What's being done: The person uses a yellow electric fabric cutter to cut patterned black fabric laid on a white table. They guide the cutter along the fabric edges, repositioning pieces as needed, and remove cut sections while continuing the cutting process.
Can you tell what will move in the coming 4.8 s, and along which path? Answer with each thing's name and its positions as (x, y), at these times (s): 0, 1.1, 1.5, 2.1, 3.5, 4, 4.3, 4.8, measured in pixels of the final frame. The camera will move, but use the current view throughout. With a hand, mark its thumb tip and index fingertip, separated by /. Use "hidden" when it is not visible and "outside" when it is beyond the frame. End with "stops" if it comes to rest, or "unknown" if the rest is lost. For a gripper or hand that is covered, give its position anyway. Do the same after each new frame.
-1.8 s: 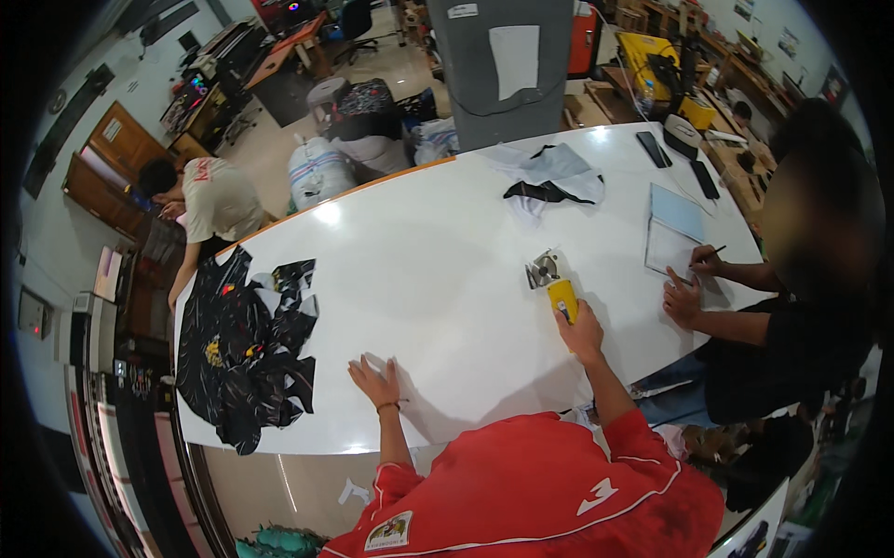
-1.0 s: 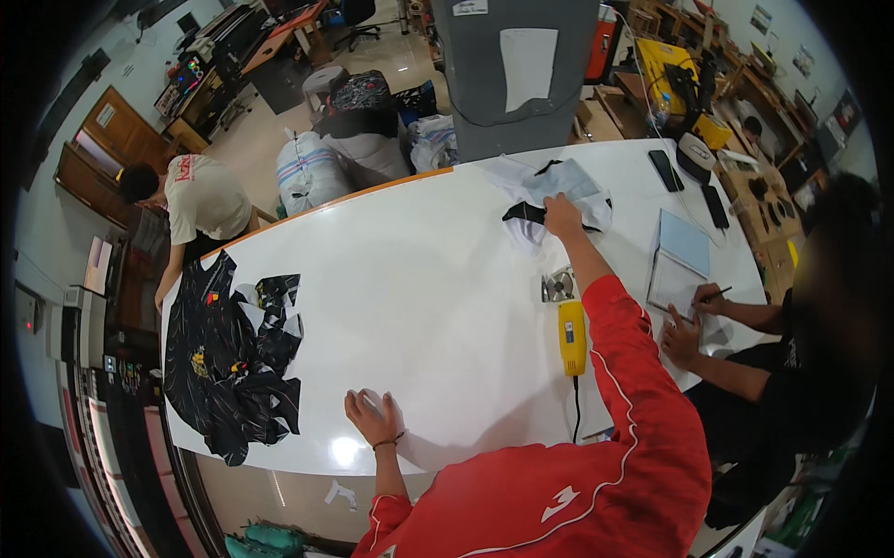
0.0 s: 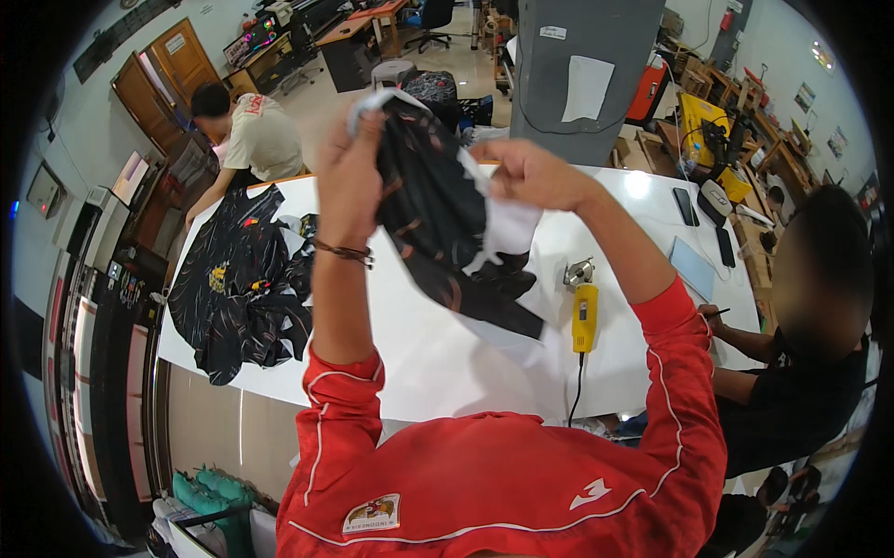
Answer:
yellow electric fabric cutter: (584, 310) (584, 310) (584, 310) (584, 310) (583, 305) (566, 261) (568, 298) (577, 371)
white fabric sheet with black print: (450, 223) (433, 274) (441, 290) (420, 274) (441, 308) stops
left hand: (377, 109)/(387, 101) (233, 279)/(240, 271) (319, 310)/(330, 315) (416, 345)/(390, 323) (444, 413)/(402, 363) (436, 421)/(394, 367) (417, 443)/(383, 386) (431, 420)/(399, 380)
right hand: (484, 201)/(471, 182) (586, 141)/(579, 142) (497, 156)/(497, 152) (479, 266)/(489, 239) (570, 306)/(578, 307) (549, 274)/(558, 261) (554, 315)/(570, 293) (566, 378)/(568, 361)

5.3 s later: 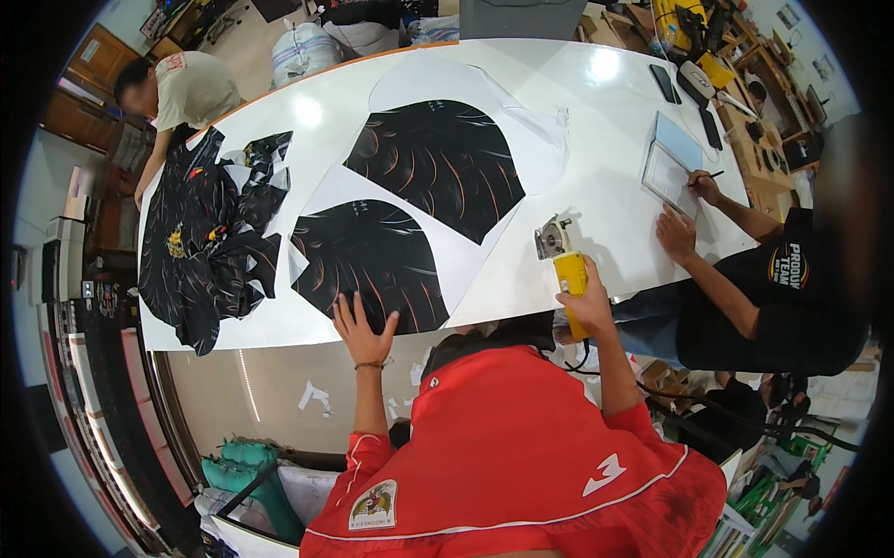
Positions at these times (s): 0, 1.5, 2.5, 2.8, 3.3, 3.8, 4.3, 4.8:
yellow electric fabric cutter: (568, 273) (552, 215) (531, 144) (524, 125) (496, 100) (465, 86) (422, 88) (388, 93)
left hand: (396, 317)/(358, 294) (382, 298)/(345, 288) (382, 307)/(343, 296) (382, 312)/(340, 301) (385, 317)/(340, 307) unknown
right hand: (562, 295)/(582, 255) (553, 243)/(568, 195) (540, 171)/(544, 126) (538, 153)/(532, 110) (521, 124)/(498, 88) (499, 102)/(463, 76) (460, 98)/(420, 80) (420, 103)/(399, 83)

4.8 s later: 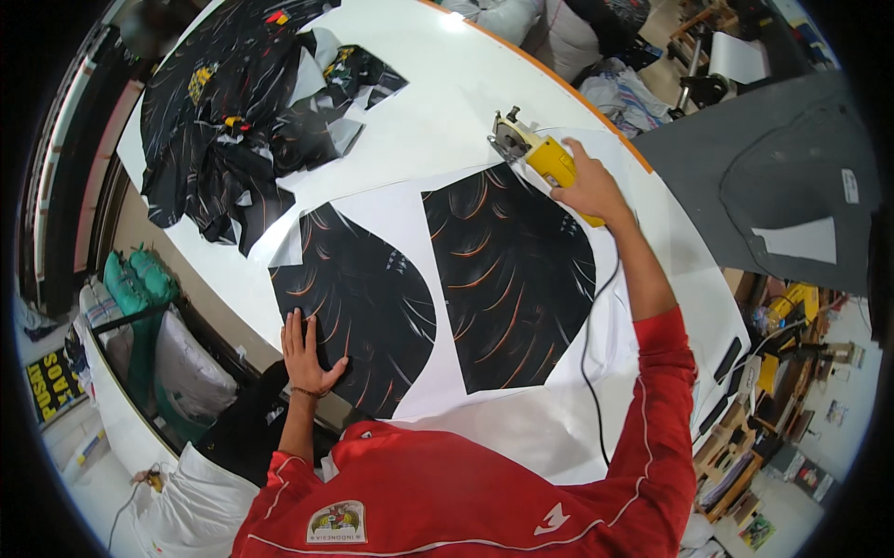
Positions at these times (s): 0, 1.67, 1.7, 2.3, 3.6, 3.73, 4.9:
yellow electric fabric cutter: (545, 159) (570, 403) (570, 399) (576, 397) (552, 434) (533, 446) (488, 468)
white fabric sheet with black print: (437, 289) (437, 289) (437, 289) (455, 254) (487, 315) (488, 319) (488, 299)
white fabric scrap: (603, 265) (252, 372) (255, 374) hidden hidden hidden hidden
left hand: (345, 356)/(309, 314) (249, 354)/(238, 343) (257, 344)/(247, 333) (561, 240)/(550, 204) (417, 382)/(431, 346) (437, 424)/(454, 402) (406, 368)/(413, 304)
right hand: (559, 194)/(564, 146) (554, 409)/(562, 399) (555, 407)/(562, 397) (565, 406)/(563, 393) (536, 441)/(546, 430) (515, 454)/(527, 444) (465, 480)/(490, 474)

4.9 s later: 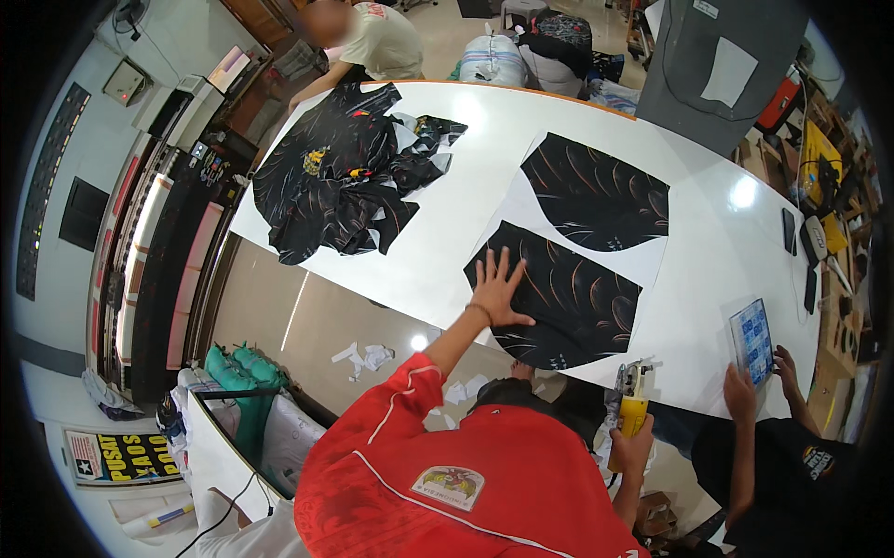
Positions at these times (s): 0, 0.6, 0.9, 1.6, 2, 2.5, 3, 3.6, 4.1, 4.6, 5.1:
yellow electric fabric cutter: (633, 409) (630, 408) (626, 407) (634, 388) (638, 382) (647, 352) (652, 331) (668, 313) (679, 304) (674, 297) (656, 283)
left hand: (531, 324)/(522, 264) (532, 400)/(542, 370) (542, 381)/(556, 355) (517, 330)/(510, 298) stops
right hand: (615, 431)/(637, 416) (612, 430)/(636, 419) (607, 427)/(634, 417) (617, 407)/(643, 400) (621, 401)/(646, 394) (632, 376)/(657, 367) (638, 353)/(662, 344) (658, 337)/(678, 320) (685, 328)/(691, 296) (683, 318)/(684, 286) (666, 303)/(666, 273)

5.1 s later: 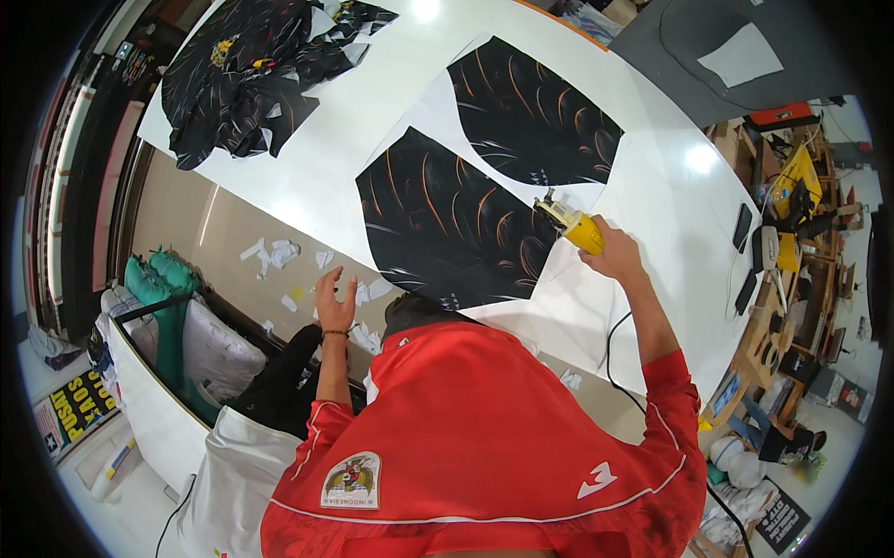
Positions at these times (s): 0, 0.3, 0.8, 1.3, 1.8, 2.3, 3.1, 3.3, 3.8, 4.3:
yellow electric fabric cutter: (578, 229) (564, 214) (527, 180) (474, 141) (454, 97) (646, 223) (567, 321) (552, 303) (557, 266) (557, 256)
white fabric sheet with black print: (489, 170) (489, 170) (489, 170) (489, 170) (540, 108) (635, 213) (649, 224) stops
black patterned sleeve panel: hidden hidden hidden hidden (448, 220) (416, 196) (439, 185) (429, 198) stops
left hand: (352, 280)/(341, 268) (353, 282)/(342, 271) (345, 286)/(335, 277) (345, 288)/(336, 279) (430, 249)/(411, 222) (428, 146)/(395, 124) (405, 278)/(415, 200) (376, 258)/(378, 188) unknown
right hand: (584, 254)/(592, 221) (571, 240)/(580, 206) (538, 208)/(546, 172) (487, 167)/(494, 131) (461, 119)/(477, 98) (634, 239)/(648, 230) (551, 341)/(567, 332) (541, 326)/(564, 314) (549, 290)/(574, 272) (551, 282)/(576, 259)

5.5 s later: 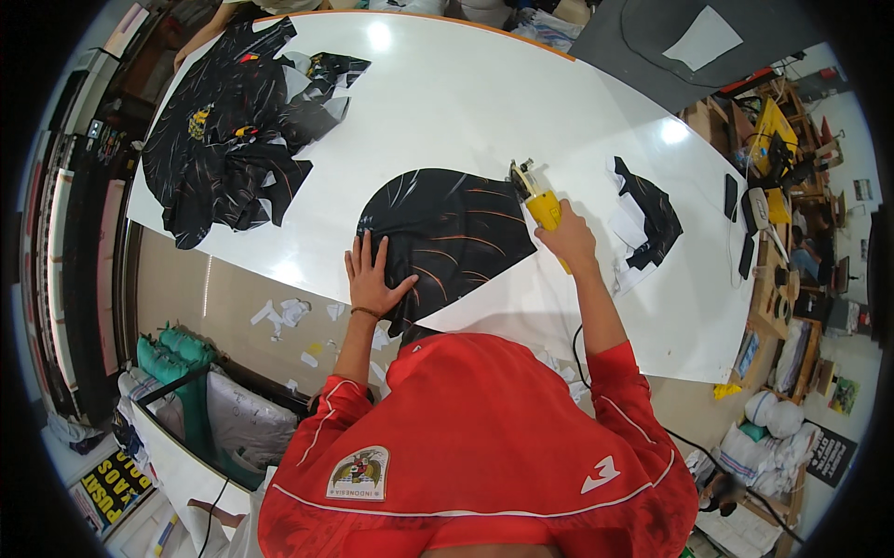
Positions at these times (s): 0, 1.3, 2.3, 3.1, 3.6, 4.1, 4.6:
yellow electric fabric cutter: (541, 206) (643, 337) (637, 329) (633, 326) (613, 320) (569, 356) (579, 343)
white fabric sheet with black print: (645, 218) (645, 218) (508, 171) (572, 213) (542, 205) stops
left hand: (414, 278)/(383, 236) (531, 277)/(539, 238) (426, 114)/(426, 107) (563, 220)/(573, 184) (450, 233)/(452, 169) (434, 211)/(427, 181) (436, 209)/(431, 182)
right hand: (538, 232)/(559, 211) (629, 339)/(636, 336) (624, 333)/(629, 333) (619, 330)/(625, 328) (599, 329)/(607, 328) (553, 367)/(575, 368) (563, 353)/(586, 356)

